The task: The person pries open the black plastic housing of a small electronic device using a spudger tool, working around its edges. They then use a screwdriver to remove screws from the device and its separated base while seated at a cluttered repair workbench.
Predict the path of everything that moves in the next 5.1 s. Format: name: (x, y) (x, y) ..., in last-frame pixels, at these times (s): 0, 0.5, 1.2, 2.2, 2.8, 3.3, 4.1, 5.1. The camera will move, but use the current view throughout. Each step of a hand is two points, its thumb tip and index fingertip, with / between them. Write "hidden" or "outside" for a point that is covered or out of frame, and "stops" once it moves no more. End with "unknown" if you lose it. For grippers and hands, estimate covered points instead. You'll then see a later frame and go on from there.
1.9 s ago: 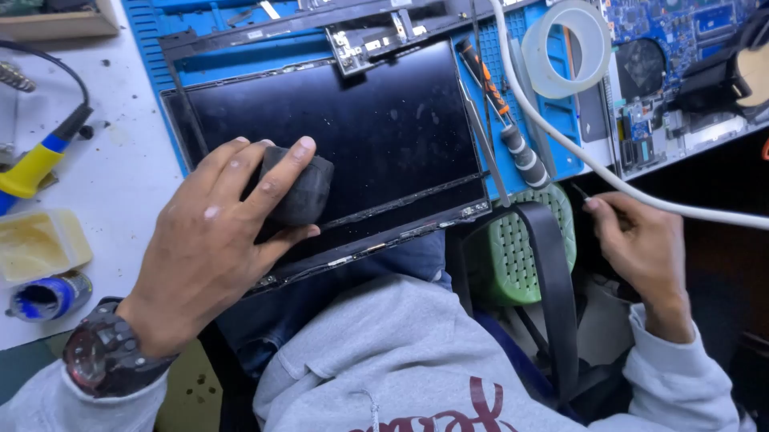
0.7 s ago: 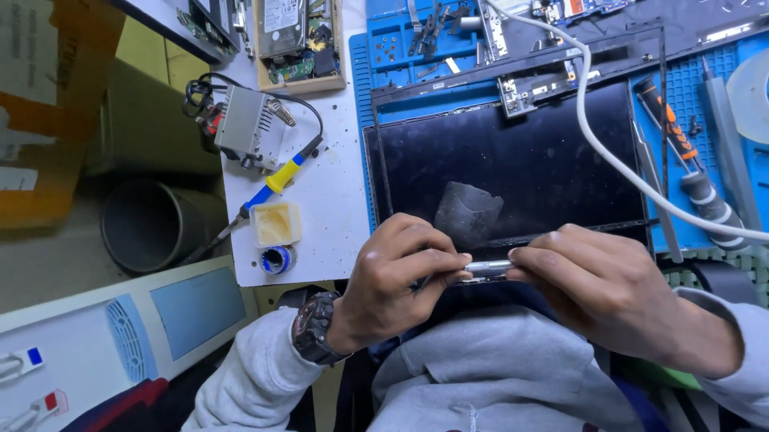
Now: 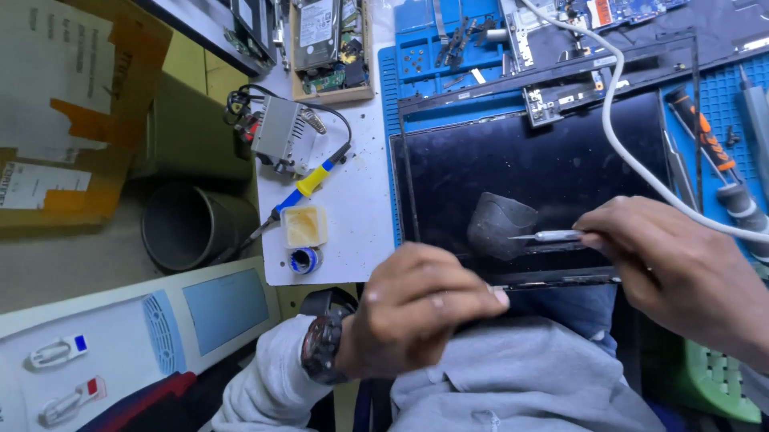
black rounded plastic device housing: (501, 226) (501, 226) (488, 225) stops
thin silver blade pry tool: (554, 236) (549, 215) (540, 225) (522, 218) (510, 225) (508, 226) (507, 234) (503, 241)
left hand: (459, 318)/(500, 302) (434, 354)/(473, 359) (488, 260)/(486, 187) (474, 253)/(488, 192) (471, 252)/(488, 188) (471, 253)/(488, 189) (471, 254)/(486, 189) (476, 254)/(494, 183)
right hand: (596, 243)/(579, 233) (627, 238)/(548, 200) (552, 235)/(538, 218) (537, 221)/(522, 211) (529, 225)/(511, 220) (523, 225)/(511, 221) (524, 234)/(507, 226) (515, 241)/(505, 233)

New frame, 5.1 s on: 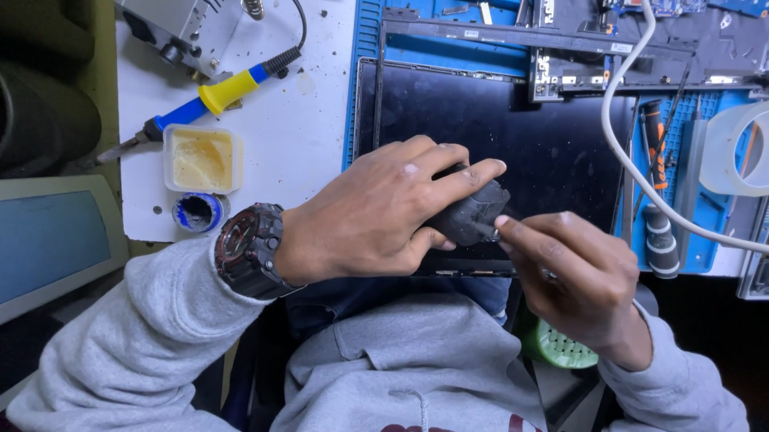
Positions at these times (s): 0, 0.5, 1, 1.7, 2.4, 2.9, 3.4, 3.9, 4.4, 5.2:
thin silver blade pry tool: (494, 234) (493, 234) (490, 236) (499, 226) (511, 213) (514, 212) (510, 213) (505, 219) (500, 225) (492, 237)
right hand: (508, 237)/(500, 225) (506, 236)/(499, 228) (506, 237)/(497, 228) (516, 231)/(506, 221) (532, 216)/(519, 210) (531, 215)/(519, 206) (528, 219)/(516, 208) (520, 226)/(512, 214) (514, 234)/(508, 220) (527, 239)/(503, 229)

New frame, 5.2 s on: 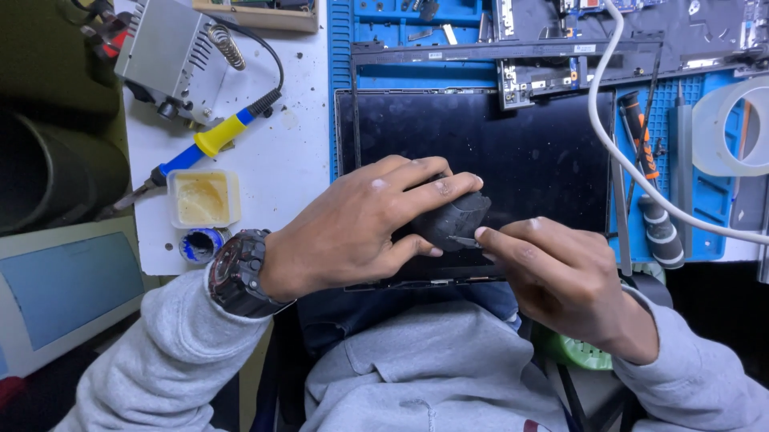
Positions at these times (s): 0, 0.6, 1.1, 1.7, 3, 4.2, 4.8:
thin silver blade pry tool: (475, 244) (482, 224) (481, 225) (471, 238) (482, 221) (481, 220) (468, 239)
left hand: (440, 248)/(479, 180) (436, 252)/(464, 182) (435, 248)/(461, 180) (431, 245)/(462, 179) (433, 243)/(462, 174) (429, 242)/(473, 162) (423, 238)/(470, 167)
right hand: (510, 243)/(483, 235) (505, 228)/(492, 221) (502, 228)/(488, 221) (491, 239)/(478, 230) (507, 221)/(490, 216) (514, 219)/(493, 213) (504, 239)/(479, 229)

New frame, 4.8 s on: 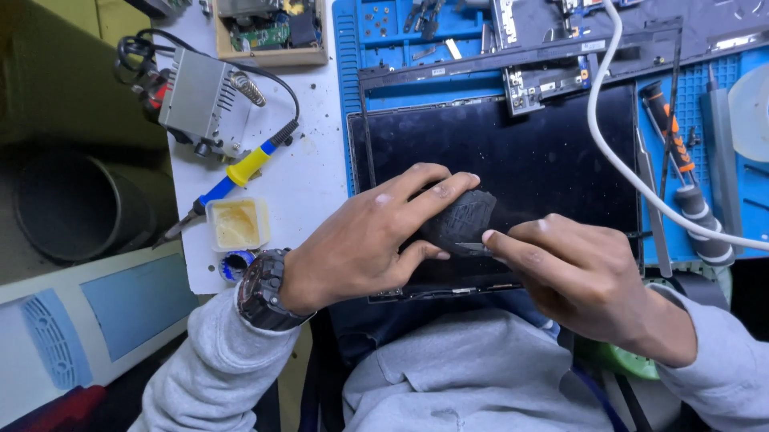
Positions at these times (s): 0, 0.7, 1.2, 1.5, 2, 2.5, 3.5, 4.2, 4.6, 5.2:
thin silver blade pry tool: (481, 247) (492, 226) (489, 233) (492, 227) (490, 227) (494, 225) (492, 226) (485, 242) (496, 226) (483, 254)
left hand: (437, 248)/(476, 178) (440, 254)/(465, 190) (437, 253)/(460, 195) (438, 253)/(461, 196) (428, 252)/(476, 184) (427, 252)/(475, 190) (424, 249)/(471, 190) (426, 254)/(469, 196) (434, 254)/(476, 194) (444, 261)/(462, 179)
right hand: (518, 246)/(491, 237) (512, 231)/(503, 220) (513, 233)/(496, 225) (511, 229)/(500, 220) (514, 228)/(499, 218) (512, 231)/(503, 220) (510, 232)/(499, 223) (507, 246)/(495, 234) (513, 234)/(506, 224) (506, 261)/(493, 251)

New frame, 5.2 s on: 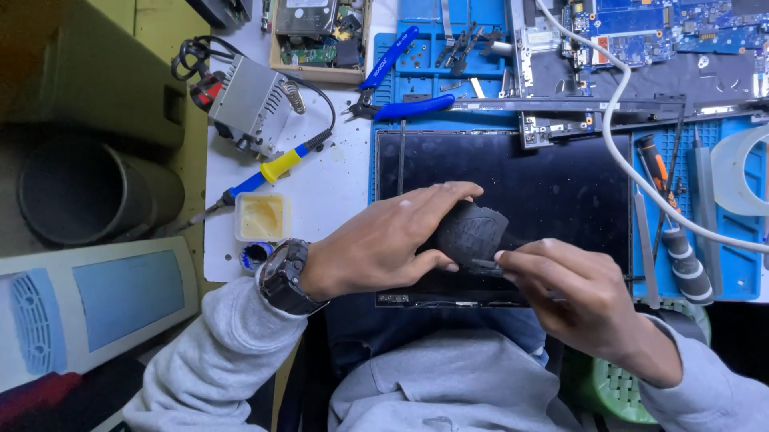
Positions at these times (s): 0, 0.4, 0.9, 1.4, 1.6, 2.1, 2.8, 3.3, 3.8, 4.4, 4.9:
thin silver blade pry tool: (493, 265) (507, 247) (502, 254) (495, 265) (501, 253) (496, 260) (493, 263) (491, 263) (495, 261) (509, 246) (499, 256)
left hand: (456, 267)/(481, 194) (458, 269)/(481, 203) (459, 267)/(484, 204) (459, 267)/(483, 202) (461, 265)/(478, 203) (458, 262)/(494, 194) (454, 263)/(481, 201) (453, 259)/(484, 198) (464, 269)/(481, 194) (469, 275)/(502, 202) (473, 275)/(480, 199)
right hand: (513, 273)/(502, 262) (520, 258)/(512, 244) (521, 262)/(509, 249) (517, 272)/(502, 259) (527, 259)/(506, 249) (523, 262)/(506, 254) (535, 261)/(504, 255) (537, 256)/(501, 253) (540, 255)/(505, 252) (541, 245)/(519, 237) (546, 253)/(508, 247)

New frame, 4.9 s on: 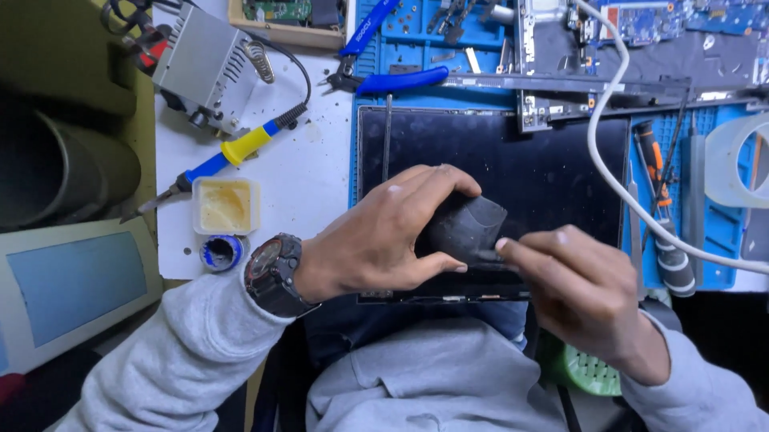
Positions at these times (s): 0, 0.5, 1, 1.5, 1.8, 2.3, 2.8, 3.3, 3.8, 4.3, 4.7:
black rounded plastic device housing: (466, 229) (464, 232) (463, 234) (466, 231) (465, 229) (485, 266) (492, 270) (498, 273) (504, 287) (501, 351) (439, 321)
thin silver blade pry tool: (493, 256) (494, 255) (503, 241) (505, 233) (495, 247) (569, 270) (565, 280) (565, 300) (558, 303) (526, 380) hidden
black plastic base cover: hidden hidden hidden hidden hidden (522, 265) (529, 266) (537, 275) (542, 287) (586, 270) (621, 256)
left hand: (464, 275)/(476, 195) (460, 277)/(472, 203) (461, 279)/(474, 205) (463, 274)/(475, 200) (466, 275)/(474, 198) (448, 271)/(516, 260) (498, 316)/(518, 245) (503, 330)/(519, 241) (509, 334)/(519, 267) (549, 385)/(533, 223) (463, 373)/(474, 221)
right hand: (541, 253)/(503, 247) (528, 251)/(505, 248) (533, 243)/(514, 239) (532, 230)/(513, 231) (521, 246)/(504, 240) (503, 292)/(513, 201) (519, 294)/(522, 223) (518, 309)/(527, 235) (521, 304)/(531, 243) (498, 370)/(489, 302) (636, 289)/(626, 229)

